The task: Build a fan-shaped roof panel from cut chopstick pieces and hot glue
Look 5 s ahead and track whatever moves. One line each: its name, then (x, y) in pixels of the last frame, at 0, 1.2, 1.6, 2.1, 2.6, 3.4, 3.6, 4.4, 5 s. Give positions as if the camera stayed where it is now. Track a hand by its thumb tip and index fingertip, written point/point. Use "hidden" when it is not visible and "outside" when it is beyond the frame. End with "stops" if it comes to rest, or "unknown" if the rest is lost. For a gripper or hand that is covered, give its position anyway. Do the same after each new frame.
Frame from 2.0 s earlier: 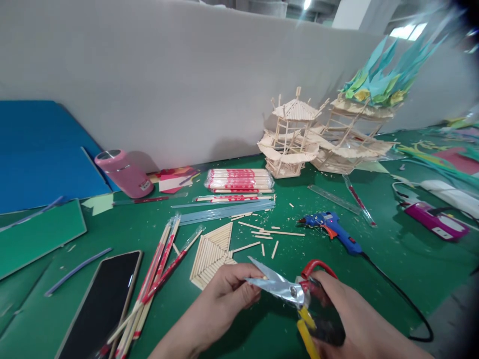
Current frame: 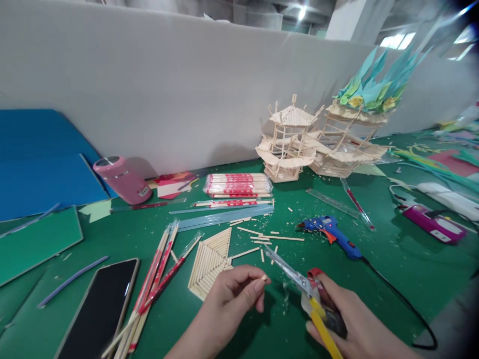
red and yellow handled scissors: (310, 292) (301, 301) (301, 308) (302, 309) (301, 309) (297, 310) (298, 305) (308, 303) (309, 299)
short cut chopstick piece: (264, 278) hidden hidden hidden hidden hidden hidden hidden (280, 300)
left hand: (268, 279)/(271, 293) (261, 283)/(271, 296) (261, 286)/(272, 296) (261, 285)/(267, 299) (261, 281)/(266, 298) (257, 286)/(267, 286) (268, 291)/(279, 291) (270, 288)/(281, 302) (278, 297)/(286, 317)
right hand: (310, 326)/(314, 310) (304, 340)/(302, 301) (297, 337)/(299, 310) (307, 344)/(302, 310) (309, 340)/(303, 313) (299, 344)/(298, 312) (297, 331)/(296, 309) (314, 340)/(315, 310) (309, 320)/(312, 302)

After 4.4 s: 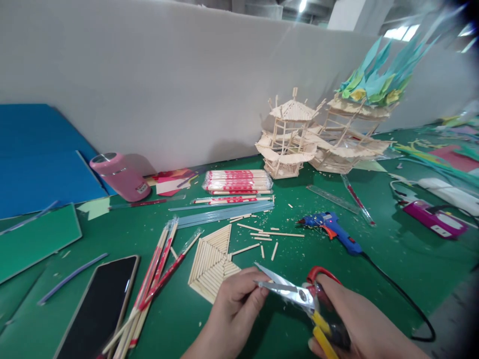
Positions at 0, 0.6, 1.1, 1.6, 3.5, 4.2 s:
red and yellow handled scissors: (308, 299) (309, 295) (318, 264) stops
blue hot glue gun: (329, 223) (329, 223) (329, 223) (329, 223) hidden (283, 295)
short cut chopstick piece: hidden (280, 296) (276, 322) (274, 345) (208, 274) (211, 272)
left hand: (270, 284)/(281, 298) (279, 294)/(286, 313) (278, 318)/(268, 332) (287, 357)/(279, 354) (203, 293)/(211, 293) (207, 291)/(213, 292)
right hand: (314, 335)/(315, 306) (309, 315)/(312, 298) (335, 286)/(334, 261) (284, 349)/(279, 349) unknown

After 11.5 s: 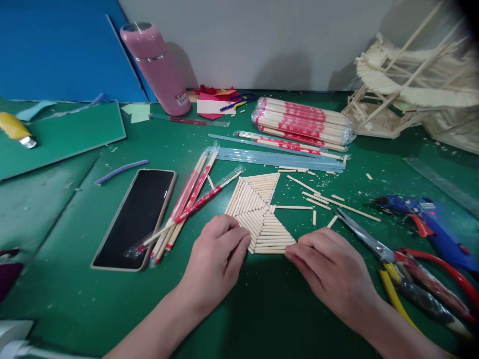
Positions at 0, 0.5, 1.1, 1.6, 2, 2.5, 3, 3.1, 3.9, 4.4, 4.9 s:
short cut chopstick piece: (269, 251) (269, 252) (272, 252) (282, 250) (282, 249) (282, 248) (282, 248) (283, 248) (281, 248) (277, 250) (277, 248)
left hand: (247, 238)/(253, 239) (247, 238)/(254, 241) (256, 249)/(259, 245) (257, 250)/(267, 254) (254, 252)/(265, 255) (255, 251)/(266, 254) (256, 249)/(266, 253) (256, 249)/(266, 252) (258, 248)/(266, 250) (254, 253)/(261, 244) (255, 246)/(262, 241)
right hand: (292, 252)/(287, 255) (292, 253)/(286, 256) (295, 259)/(289, 246) (311, 254)/(300, 249) (312, 253)/(303, 251) (310, 254)/(301, 253) (311, 253)/(302, 251) (314, 252)/(311, 244) (309, 250)/(301, 241) (306, 252)/(299, 241) (305, 247)/(294, 245)

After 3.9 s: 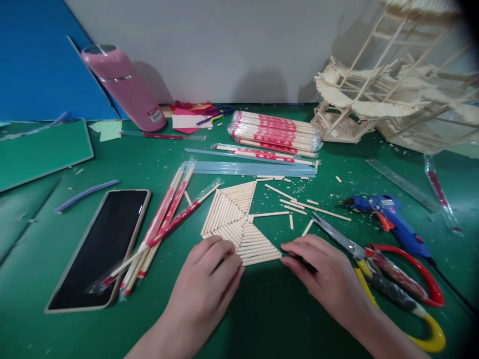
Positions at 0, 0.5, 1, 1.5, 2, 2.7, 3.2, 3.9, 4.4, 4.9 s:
left hand: (238, 263)/(246, 264) (235, 269)/(241, 258) (235, 261)/(242, 256) (234, 259)/(242, 254) (234, 258)/(242, 252) (239, 262)/(227, 222) (240, 259)/(221, 211) (240, 259)/(223, 213) (240, 262)/(221, 212) (170, 247)/(173, 228)
right hand: (289, 258)/(281, 251) (287, 261)/(280, 250) (285, 256)/(275, 255) (284, 256)/(275, 257) (282, 255)/(276, 256) (285, 260)/(276, 250) (280, 259)/(272, 257) (280, 259)/(273, 260) (283, 263)/(275, 253) (353, 248)/(349, 253)

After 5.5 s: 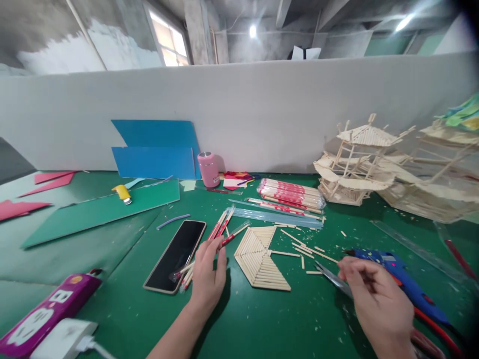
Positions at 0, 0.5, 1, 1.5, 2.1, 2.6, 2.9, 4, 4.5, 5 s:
red and yellow handled scissors: (347, 289) (347, 289) (367, 298) (371, 301) (375, 275) (370, 272) stops
blue hot glue gun: (389, 263) (389, 263) (389, 263) (389, 263) (389, 263) (391, 252) (394, 235) stops
fan-shaped chopstick panel: (260, 257) (260, 257) (260, 257) (265, 254) (248, 277) (268, 290) (277, 285) (280, 287) (283, 281) (290, 265)
long bare chopstick piece: (323, 255) (323, 255) (323, 255) (323, 255) (323, 255) (323, 255) (323, 255) (328, 254) (319, 240) (332, 240)
left hand: (222, 251)/(226, 239) (224, 251)/(227, 240) (228, 254)/(229, 242) (276, 255)/(273, 238) (255, 282)/(271, 252) (269, 304)/(299, 277) (279, 302)/(311, 278) (264, 305)/(286, 265) (263, 293)/(274, 259) (280, 281)/(278, 248)
right hand: (348, 266)/(346, 272) (364, 262)/(358, 254) (361, 305)/(351, 285) (399, 342)/(388, 305) (408, 314)/(398, 286) (406, 264)/(403, 258) (408, 248)/(410, 241) (350, 264)/(338, 254) (337, 254)/(337, 262) (355, 260)/(343, 258)

